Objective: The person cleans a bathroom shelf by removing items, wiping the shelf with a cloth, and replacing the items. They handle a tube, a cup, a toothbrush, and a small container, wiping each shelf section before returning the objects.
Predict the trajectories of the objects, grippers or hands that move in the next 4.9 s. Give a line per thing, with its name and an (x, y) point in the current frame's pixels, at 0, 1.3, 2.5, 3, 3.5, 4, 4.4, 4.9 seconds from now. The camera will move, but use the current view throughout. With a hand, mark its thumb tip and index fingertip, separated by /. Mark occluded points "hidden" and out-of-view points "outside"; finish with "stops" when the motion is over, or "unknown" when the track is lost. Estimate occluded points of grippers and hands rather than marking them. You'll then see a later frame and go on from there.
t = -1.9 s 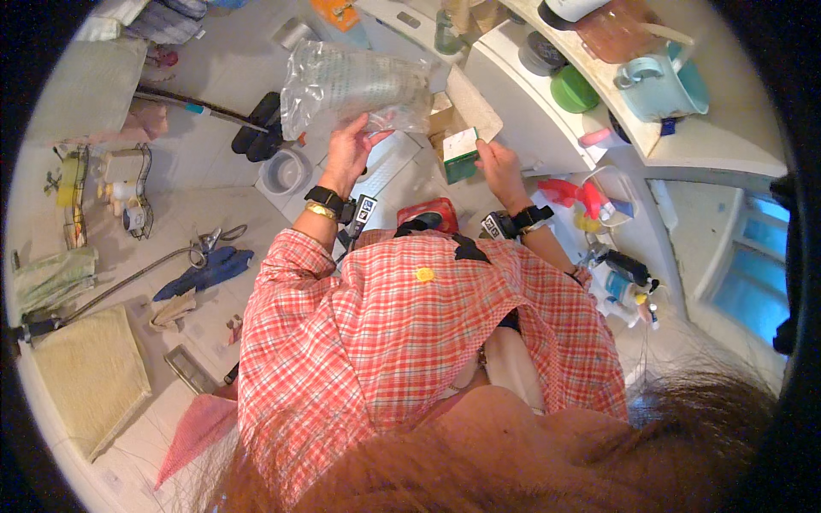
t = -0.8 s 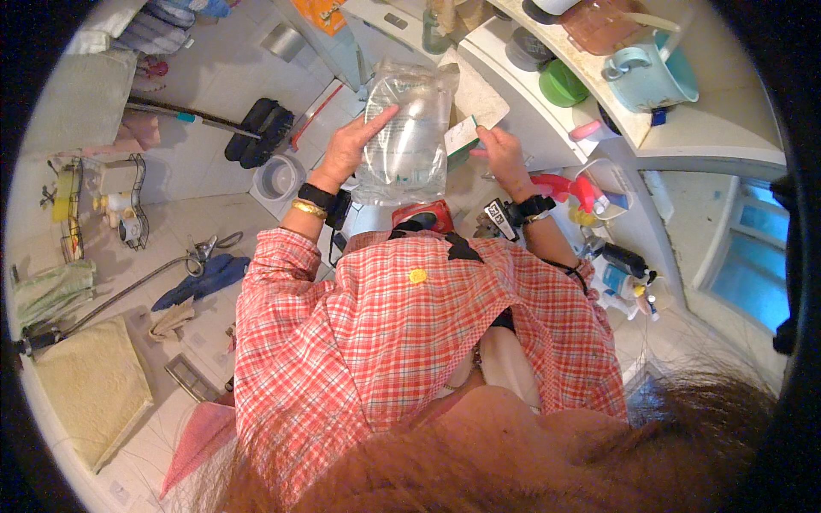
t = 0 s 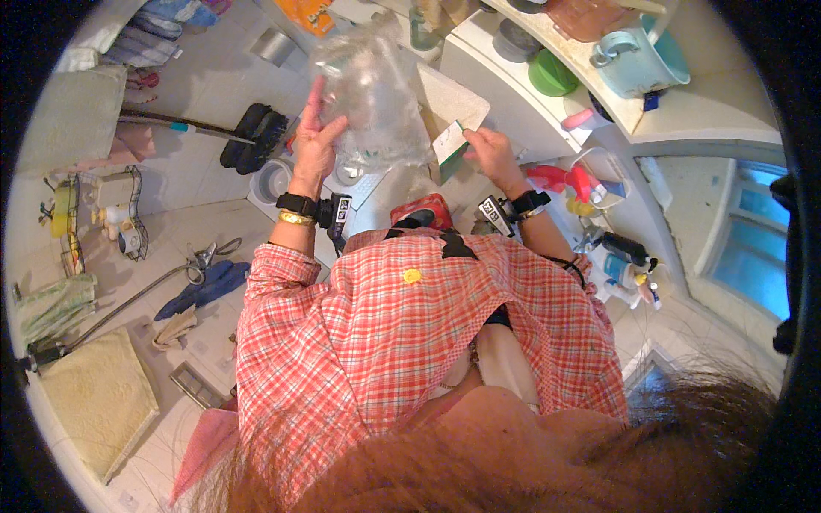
clear plastic bag: (372, 100) (420, 142) (394, 165) (400, 159) (368, 195) (364, 201) (372, 204) (397, 176)
green and white cardboard box: (449, 135) (450, 123) (398, 153) (401, 148) (364, 188) (357, 192) (357, 193) (394, 162)
left hand: (348, 118)/(320, 76) (418, 162)/(402, 117) (333, 339)/(329, 340) (344, 359)/(342, 361) (388, 342)/(381, 348) (385, 316)/(367, 311) (343, 210)/(327, 192) (362, 158)/(360, 160)
right hand: (466, 133)/(459, 139) (469, 150)/(460, 137) (423, 142)/(434, 142) (421, 139)/(431, 139) (378, 161)/(372, 159) (378, 170)/(372, 168) (380, 177)/(384, 177) (418, 161)/(417, 147)

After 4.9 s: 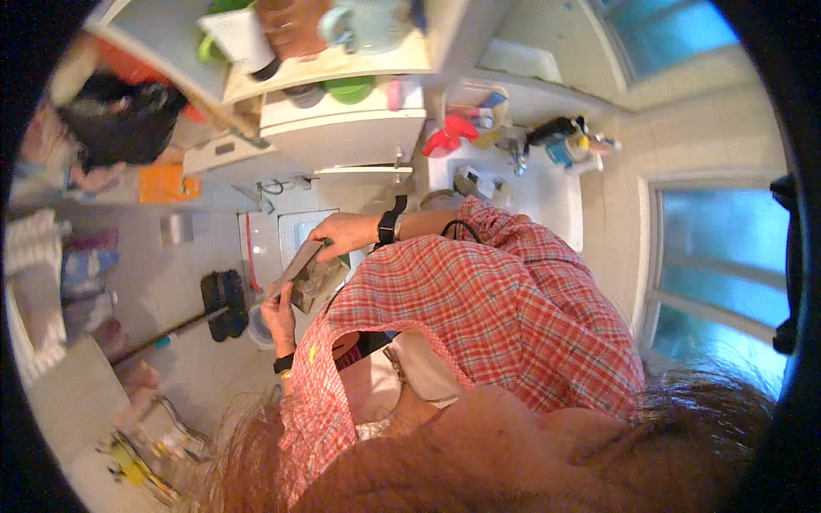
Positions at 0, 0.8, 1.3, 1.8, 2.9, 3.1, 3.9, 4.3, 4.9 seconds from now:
green and white cardboard box: (309, 272) (535, 203) (549, 206) (549, 206) hidden hidden hidden hidden hidden
grey-beige cloth: hidden (436, 210) (436, 210) (446, 205) (313, 171) (276, 207) (268, 187) (304, 168) (307, 150)
white bottle with green cap: hidden hidden hidden hidden hidden hidden hidden (143, 54) (165, 118)
left hand: (288, 284)/(290, 284) (324, 211)/(324, 217) (349, 222)/(347, 228) (347, 224)/(346, 223) (295, 182)/(281, 147) (269, 230)/(250, 203) (234, 207)/(220, 176) (298, 123)/(219, 68) (269, 123)/(230, 95)
right hand: (322, 259)/(315, 246) (540, 232)/(553, 227) (484, 208)/(492, 211) (476, 185)/(476, 192) unknown

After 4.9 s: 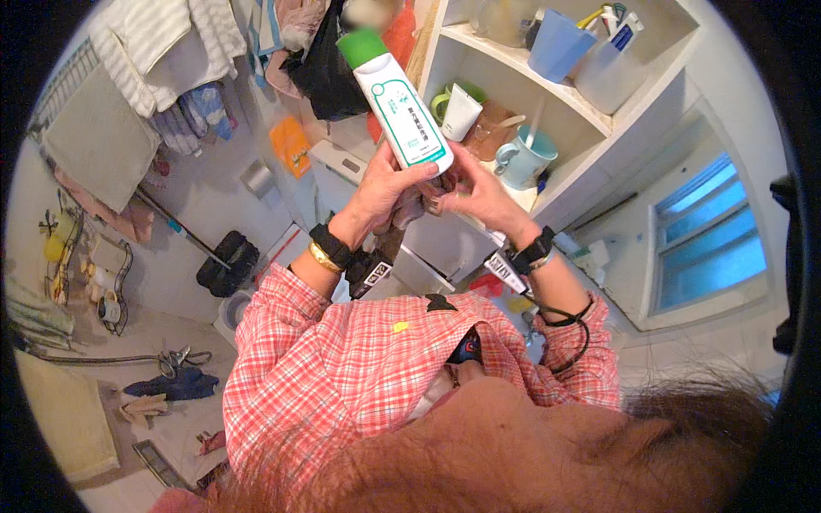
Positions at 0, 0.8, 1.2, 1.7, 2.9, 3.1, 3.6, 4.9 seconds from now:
grey-beige cloth: (413, 205) (437, 120) (413, 181) (481, 203) (441, 169) (440, 178) (439, 204) (409, 183)
white bottle with green cap: (396, 105) (444, 186) (410, 135) (455, 173) (402, 192) (393, 195) (402, 205) (384, 219)
left hand: (433, 165)/(425, 134) (456, 214)/(436, 168) (431, 224)/(429, 188) (426, 251)/(441, 205) (406, 230)/(395, 193) (400, 226)/(386, 191) (400, 237)/(386, 206) (392, 240)/(380, 208)
right hand: (431, 200)/(440, 139) (405, 123)/(472, 65) (400, 207)/(446, 133) (467, 191)/(459, 171) (441, 189)/(443, 133) (437, 176)/(426, 143) (425, 185)/(426, 157) (414, 188)/(414, 140)

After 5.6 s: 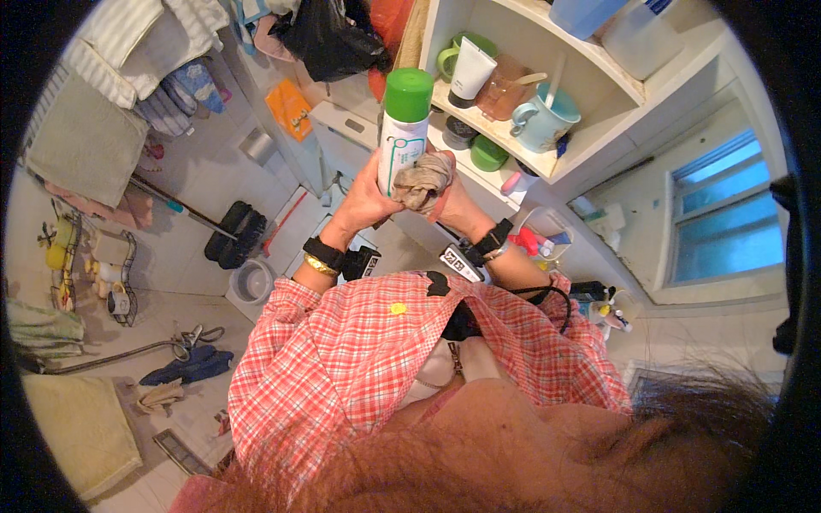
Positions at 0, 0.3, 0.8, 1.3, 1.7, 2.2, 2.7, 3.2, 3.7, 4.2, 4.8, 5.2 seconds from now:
grey-beige cloth: (423, 181) (458, 160) (460, 112) (433, 170) (427, 181) (412, 203) (435, 233) (417, 260) (504, 343) (487, 341) (493, 333) hidden
white bottle with green cap: (404, 132) (388, 110) (436, 149) (428, 141) (433, 139) (383, 158) (367, 143) (404, 201) (376, 220) (378, 225) (392, 206) (425, 194)
yellow patterned cloth: hidden hidden hidden hidden hidden hidden hidden (473, 293) (473, 293) (473, 293) (470, 294) (529, 248)
left hand: (414, 201)/(403, 150) (404, 171)/(376, 126) (432, 204)/(436, 159) (431, 211)/(417, 162) (435, 213)/(421, 156) (390, 146)/(387, 134) (328, 117)/(330, 106) (417, 204)/(411, 179) (386, 215)/(383, 198) (388, 226)/(388, 210) (397, 198)/(393, 181) (422, 164)/(426, 165)
right hand: (399, 205)/(397, 179) (446, 166)/(461, 120) (470, 116)/(486, 68) (452, 143)/(444, 118) (408, 191)/(443, 130) (413, 199)/(437, 137) (434, 218)/(423, 204) (401, 266)/(407, 231) (498, 334)/(508, 326) (457, 351)/(466, 340) (461, 299)/(469, 301) (478, 271)/(481, 254)

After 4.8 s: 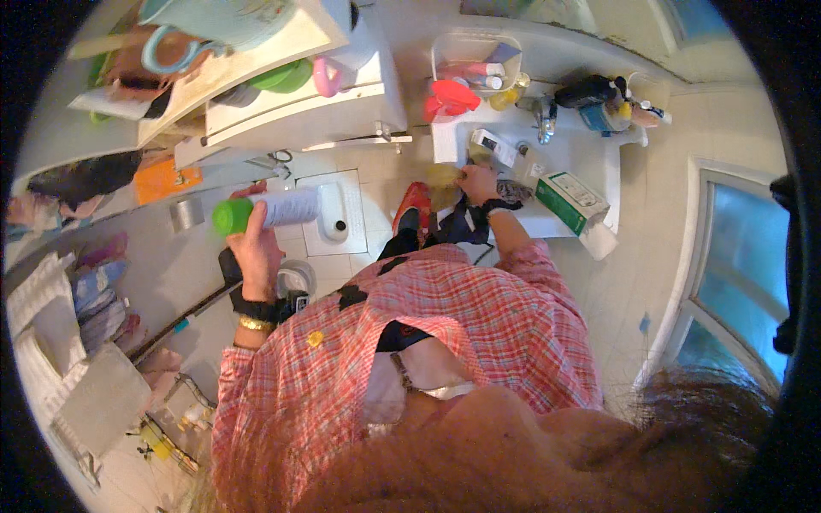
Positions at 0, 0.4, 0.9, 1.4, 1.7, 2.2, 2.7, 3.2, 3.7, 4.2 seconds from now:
white bottle with green cap: (267, 210) (271, 179) (241, 188) (241, 182) (216, 196) (168, 228) (167, 286) (146, 318) (145, 231) (167, 126)
yellow patterned cloth: (446, 183) (289, 243) (281, 205) (178, 273) (156, 241) (116, 280) (67, 237) (65, 372) (145, 127) hidden
left hand: (261, 204)/(249, 189) (237, 167)/(248, 155) (218, 175)/(232, 165) (234, 159)/(226, 145) (303, 156)/(288, 147) (182, 228)/(164, 197) (146, 292)/(137, 255) (142, 327)/(111, 280) (126, 221)/(110, 178) (159, 103)/(137, 78)
right hand: (456, 180)/(466, 175) (374, 211)/(362, 188) (314, 151)/(340, 149) (295, 191)/(280, 158) (238, 198)/(235, 163) (216, 240)/(180, 181) unknown

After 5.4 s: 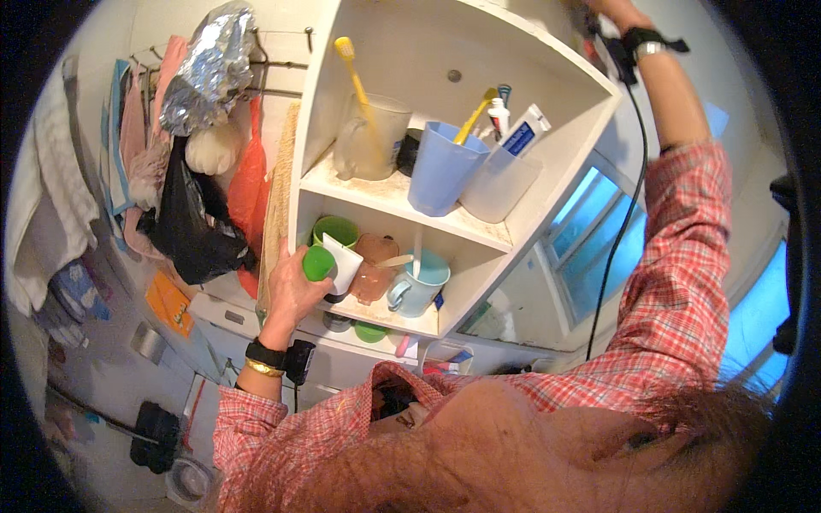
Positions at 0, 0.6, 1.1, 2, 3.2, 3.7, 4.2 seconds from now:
yellow patterned cloth: (588, 18) hidden hidden (606, 152) hidden hidden hidden
left hand: (324, 279)/(312, 255) (327, 275)/(313, 251) (326, 276)/(310, 250) (325, 275)/(310, 250) (317, 273)/(300, 242) (315, 276)/(299, 246) (323, 280)/(308, 251)
right hand: outside outside (471, 4)/outside (565, 59)/(558, 61) unknown

